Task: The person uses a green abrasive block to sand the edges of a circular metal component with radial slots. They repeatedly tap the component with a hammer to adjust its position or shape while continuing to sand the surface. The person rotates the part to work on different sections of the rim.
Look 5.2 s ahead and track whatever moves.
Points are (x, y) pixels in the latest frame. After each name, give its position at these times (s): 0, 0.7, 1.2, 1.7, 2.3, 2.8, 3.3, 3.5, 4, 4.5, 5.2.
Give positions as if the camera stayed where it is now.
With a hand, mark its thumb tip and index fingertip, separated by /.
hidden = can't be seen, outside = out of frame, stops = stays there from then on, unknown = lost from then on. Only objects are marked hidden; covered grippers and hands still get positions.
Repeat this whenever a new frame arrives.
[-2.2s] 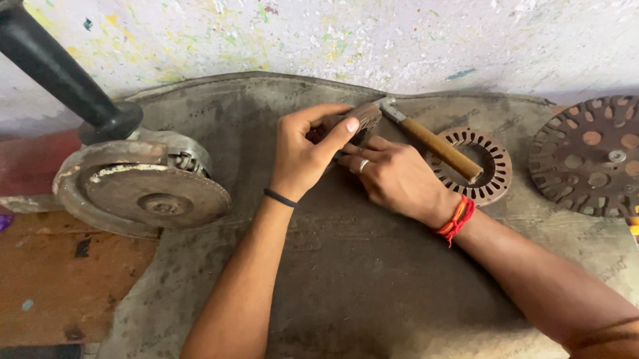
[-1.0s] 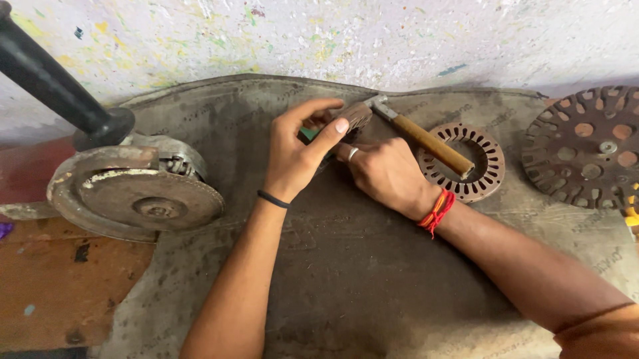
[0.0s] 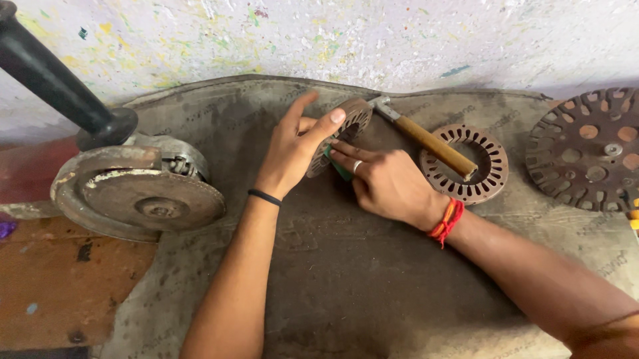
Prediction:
slotted metal stator ring: (339, 136) (344, 134) (345, 134) (343, 134) (339, 129) (321, 126) (332, 124) (324, 122) (319, 122) (326, 120) (343, 153)
green abrasive strip: (337, 163) (331, 154) (335, 153) (335, 147) (336, 139) (377, 218) stops
wooden-handled hammer: (422, 136) (422, 136) (422, 136) (422, 136) (422, 136) (412, 126) (407, 127) (398, 109) (387, 126) (415, 106) (390, 122)
left hand: (336, 116)/(314, 93) (344, 116)/(331, 101) (345, 117)/(336, 108) (342, 114)/(337, 111) (337, 106)/(335, 107) (302, 94)/(303, 100) (346, 129)/(336, 111) (334, 118)/(323, 102) (332, 118)/(324, 106) (339, 120)/(326, 99) (363, 196)/(357, 111)
right hand: (359, 180)/(332, 151) (356, 195)/(326, 156) (354, 193)/(330, 157) (358, 195)/(338, 141) (366, 186)/(337, 154) (402, 138)/(411, 109) (408, 127)/(417, 112) (398, 132)/(407, 107) (398, 155)/(391, 99) (405, 132)/(421, 107) (390, 148)/(399, 114)

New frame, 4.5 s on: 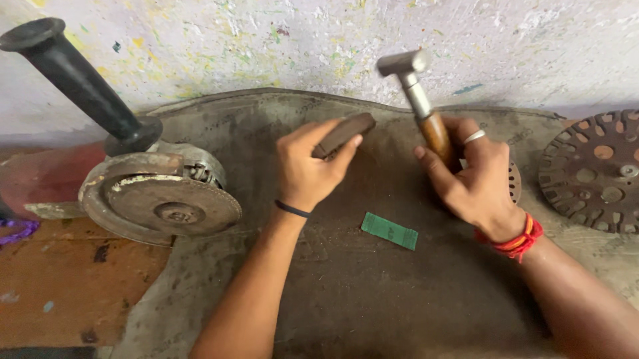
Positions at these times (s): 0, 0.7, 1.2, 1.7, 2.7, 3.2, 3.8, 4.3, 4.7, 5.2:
slotted metal stator ring: (343, 137) (356, 169) (345, 180) (337, 182) (337, 179) (338, 177) (344, 185) (352, 185) (352, 185) (337, 178)
green abrasive strip: (389, 230) (389, 230) (389, 230) (389, 230) (389, 230) (389, 230) (389, 230) (389, 238) (386, 223) (382, 220)
wooden-handled hammer: (430, 125) (405, 140) (456, 157) (452, 183) (396, 204) (405, 199) (461, 164) (479, 166) stops
left hand: (356, 136)/(344, 116) (376, 211)/(373, 128) (362, 148)/(348, 118) (335, 129)/(334, 128) (291, 113)/(315, 127) (291, 112)/(313, 125) (339, 141)/(335, 139) (340, 141)/(338, 142) (335, 100)/(324, 113) (331, 118)/(325, 126)
right hand: (421, 150)/(437, 126) (405, 164)/(415, 132) (429, 162)/(434, 149) (415, 182)/(417, 189) (405, 220)/(410, 214) (431, 202)/(417, 191) (459, 158)/(444, 142) (380, 244)/(380, 220) (386, 245)/(379, 214) (388, 237)/(375, 212)

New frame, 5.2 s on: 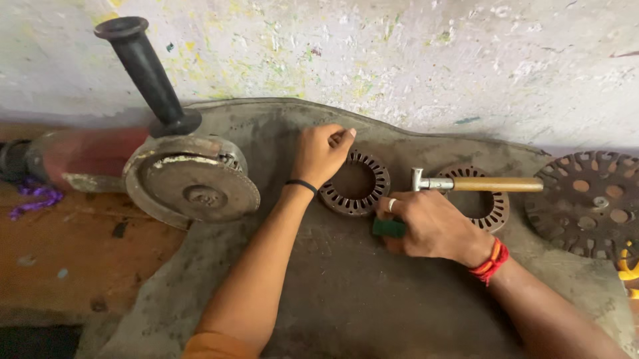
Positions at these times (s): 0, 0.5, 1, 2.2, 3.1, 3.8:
green abrasive strip: (388, 227) (335, 209) (336, 199) (336, 200) (340, 197) (352, 193)
left hand: (353, 131)/(347, 137) (345, 120)/(343, 144) (342, 118)/(341, 145) (343, 120)/(342, 144) (347, 120)/(336, 149) (348, 119)/(334, 149)
right hand: (393, 241)/(385, 218) (341, 224)/(334, 205) (321, 243)/(323, 191) (323, 263)/(321, 191) (332, 264)/(328, 188) (330, 275)/(330, 184)

